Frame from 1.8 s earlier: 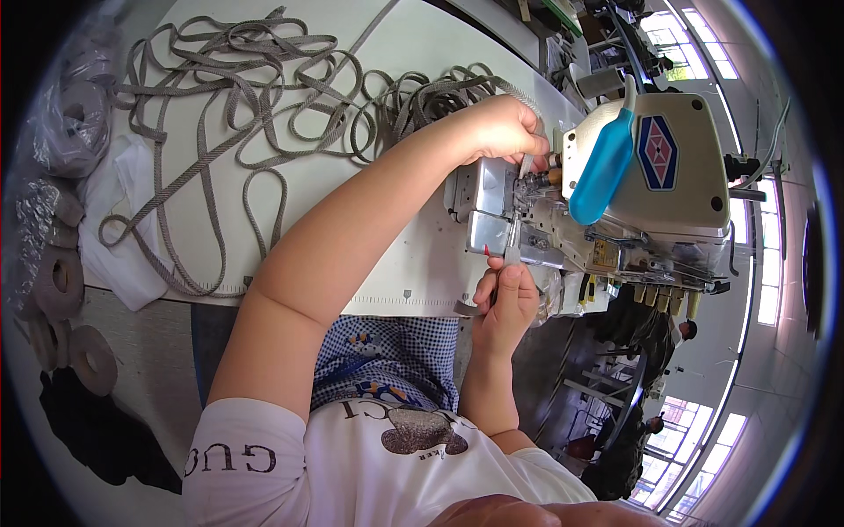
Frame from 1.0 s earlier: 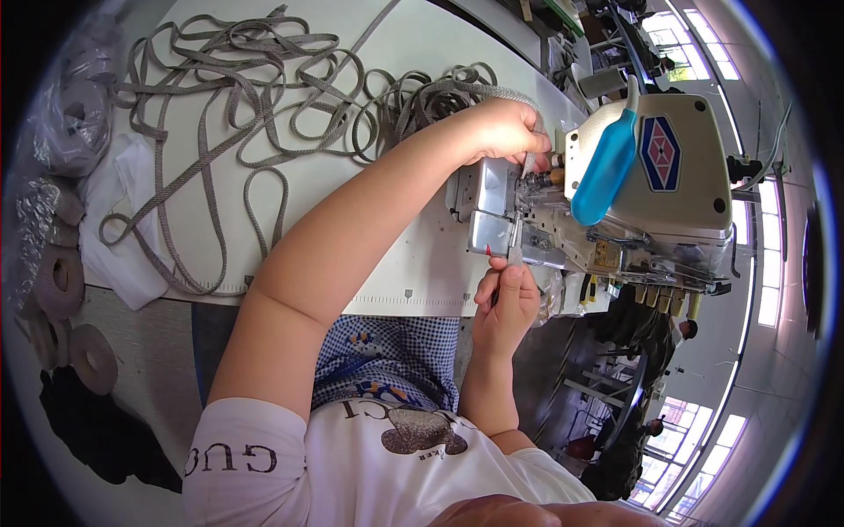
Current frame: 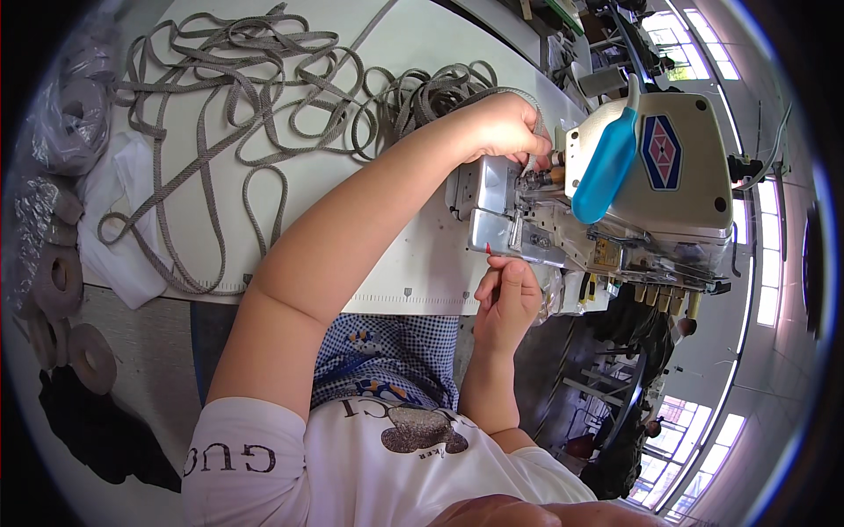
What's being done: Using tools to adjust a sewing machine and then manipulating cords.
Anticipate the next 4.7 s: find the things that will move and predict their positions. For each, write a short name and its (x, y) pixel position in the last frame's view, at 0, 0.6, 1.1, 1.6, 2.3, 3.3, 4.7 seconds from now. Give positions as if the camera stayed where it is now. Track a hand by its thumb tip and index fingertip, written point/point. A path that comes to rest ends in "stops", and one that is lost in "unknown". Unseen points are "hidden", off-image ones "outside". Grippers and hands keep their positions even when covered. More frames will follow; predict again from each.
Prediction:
long grey flat cord: (452, 92) (454, 92) (452, 91) (455, 91) (464, 80) (316, 193) (415, 242)
left hand: (549, 149)/(545, 150) (547, 153)/(547, 151) (547, 151)/(547, 150) (547, 146)/(546, 147) (539, 119)/(536, 129) (98, 350)/(28, 222) (404, 302)/(380, 227)

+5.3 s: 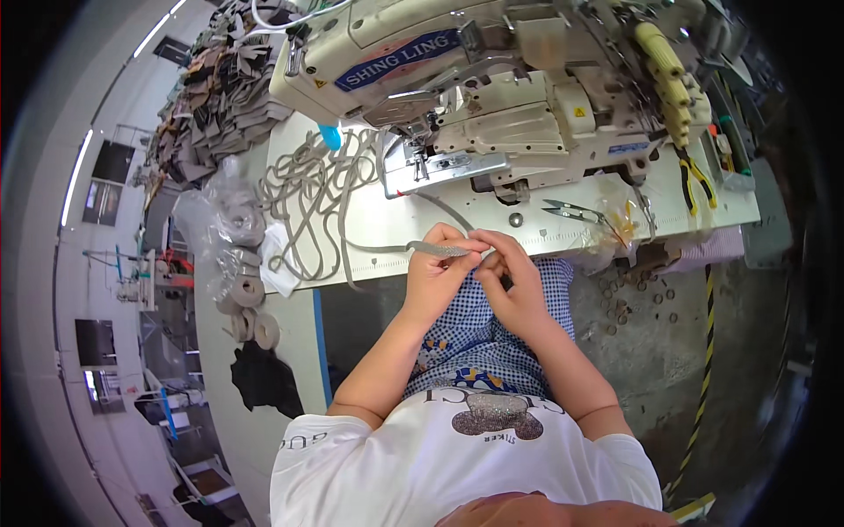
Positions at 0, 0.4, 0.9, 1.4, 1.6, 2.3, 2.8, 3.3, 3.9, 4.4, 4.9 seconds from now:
long grey flat cord: (442, 249) (467, 234) (410, 241) (405, 247) (412, 256) (398, 245) (416, 271) (400, 265) (397, 273) (385, 242) (396, 263)
left hand: (478, 256)/(481, 248) (482, 232)/(486, 231) (356, 203)/(367, 200) (414, 249)/(420, 246) (389, 240)/(397, 239) (395, 255)/(402, 253) (382, 243)/(389, 241) (331, 228)/(335, 221) (301, 227)/(299, 212) (377, 241)/(375, 236) (353, 230)/(348, 224)
right hand: (488, 265)/(482, 240) (512, 269)/(508, 261) (507, 296)/(505, 295) (437, 284)/(433, 268) (460, 303)/(451, 297) (415, 278)/(413, 274) (459, 337)/(456, 339) (508, 349)/(502, 351) (553, 359)/(547, 358) (411, 271)/(409, 258) (477, 301)/(477, 316)

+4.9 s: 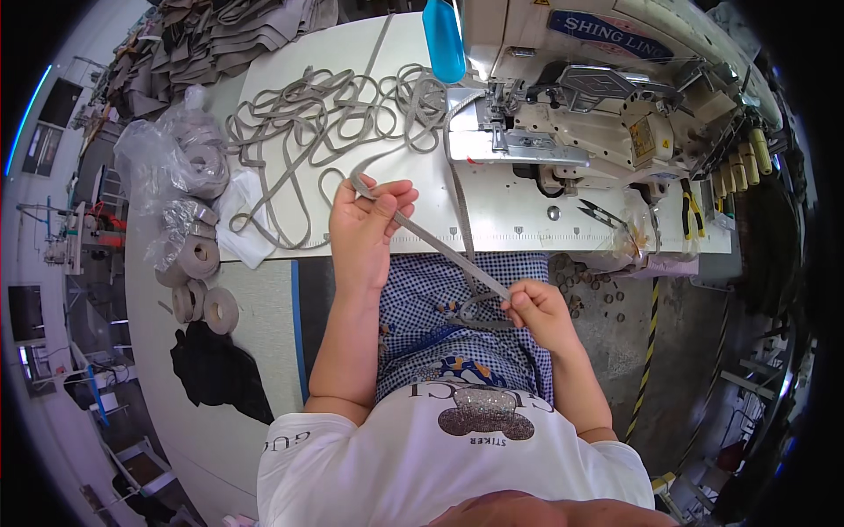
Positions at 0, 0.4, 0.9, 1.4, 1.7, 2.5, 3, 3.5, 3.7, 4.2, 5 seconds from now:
long grey flat cord: (433, 241) (421, 257) (418, 260) (445, 261) (450, 261) (437, 261) (441, 264) (462, 261) (459, 261) (442, 271) (463, 260)
left hand: (387, 192)/(376, 184) (322, 181)/(304, 175) (386, 192)/(367, 182) (443, 244)/(407, 205) (433, 231)/(390, 200) (356, 204)/(361, 182) (408, 218)/(409, 207) (447, 234)/(446, 227) (432, 222)/(430, 212) (379, 201)/(372, 183) (467, 255)/(469, 229)
right hand: (515, 292)/(507, 307) (545, 315)/(541, 328) (529, 315)/(523, 297) (467, 295)/(455, 301) (490, 315)/(480, 326) (536, 332)/(529, 342) (542, 323)/(535, 304) (505, 313)/(494, 320) (520, 335)/(512, 343) (537, 355)/(528, 360) (474, 295)/(468, 284)

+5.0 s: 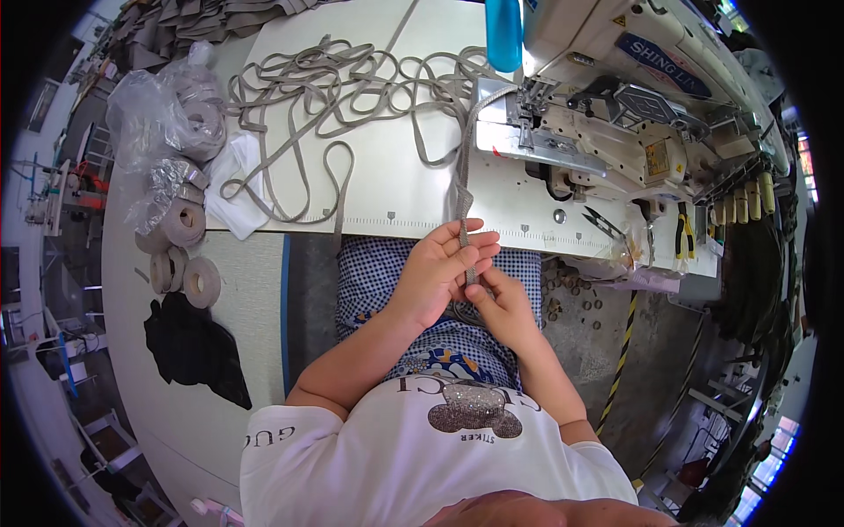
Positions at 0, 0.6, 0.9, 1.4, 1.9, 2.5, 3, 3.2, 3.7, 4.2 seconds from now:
long grey flat cord: (467, 250) (475, 238) (471, 228) (497, 215) (502, 229) (503, 238) (502, 242) (504, 245) (505, 235) (509, 196)
black thread snips: (603, 224) (603, 224) (603, 224) (603, 224) (600, 219) (533, 242) (528, 253) (543, 253) (585, 228) (601, 233)
left hand: (474, 246)/(477, 221) (464, 203)/(466, 187) (483, 192)/(480, 181) (503, 214)/(497, 196) (497, 214)/(492, 204) (504, 218)/(499, 214) (504, 224)/(503, 219) (503, 224)/(503, 219) (497, 204)/(499, 201) (507, 169)/(501, 164)
right hand: (474, 288)/(467, 276) (507, 303)/(491, 306) (507, 280)/(489, 264) (528, 229)/(519, 217) (612, 229)/(616, 220) (536, 250)/(543, 228) (526, 260)/(534, 235) (537, 254)/(546, 226) (577, 241)/(580, 224) (513, 213)/(495, 214)

